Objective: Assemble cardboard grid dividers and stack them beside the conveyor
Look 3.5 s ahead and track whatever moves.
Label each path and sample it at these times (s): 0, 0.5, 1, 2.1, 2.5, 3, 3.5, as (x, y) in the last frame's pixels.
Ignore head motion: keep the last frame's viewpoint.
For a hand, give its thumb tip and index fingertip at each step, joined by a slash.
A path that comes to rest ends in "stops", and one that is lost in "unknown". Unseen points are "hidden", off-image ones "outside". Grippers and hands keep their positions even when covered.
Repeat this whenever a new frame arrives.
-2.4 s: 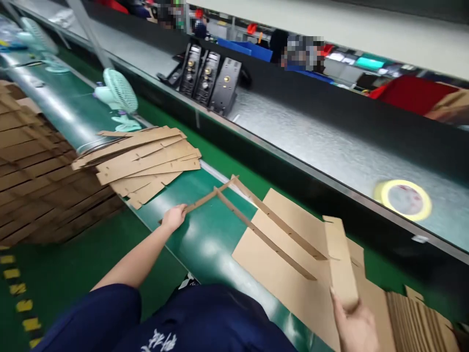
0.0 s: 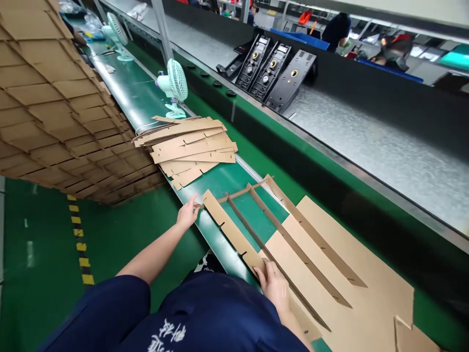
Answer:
cardboard grid divider assembly: (271, 215) (268, 213) (263, 223) (255, 235) (239, 213) (273, 223) (268, 219)
slotted cardboard strip: (275, 262) (272, 262) (273, 263) (257, 253) hidden hidden hidden
slotted cardboard strip: (249, 256) (243, 257) (243, 266) (250, 272) hidden hidden hidden
left hand: (198, 207)/(197, 194) (198, 207)/(202, 195) (195, 209)/(203, 200) (234, 249)/(235, 243) (208, 247)/(199, 254) (229, 212)/(223, 200) (223, 211)/(219, 203)
right hand: (257, 267)/(262, 260) (254, 274)/(256, 267) (249, 275)/(248, 270) (298, 327)/(298, 297) outside/(307, 316) (352, 283)/(344, 276) (322, 264)/(314, 259)

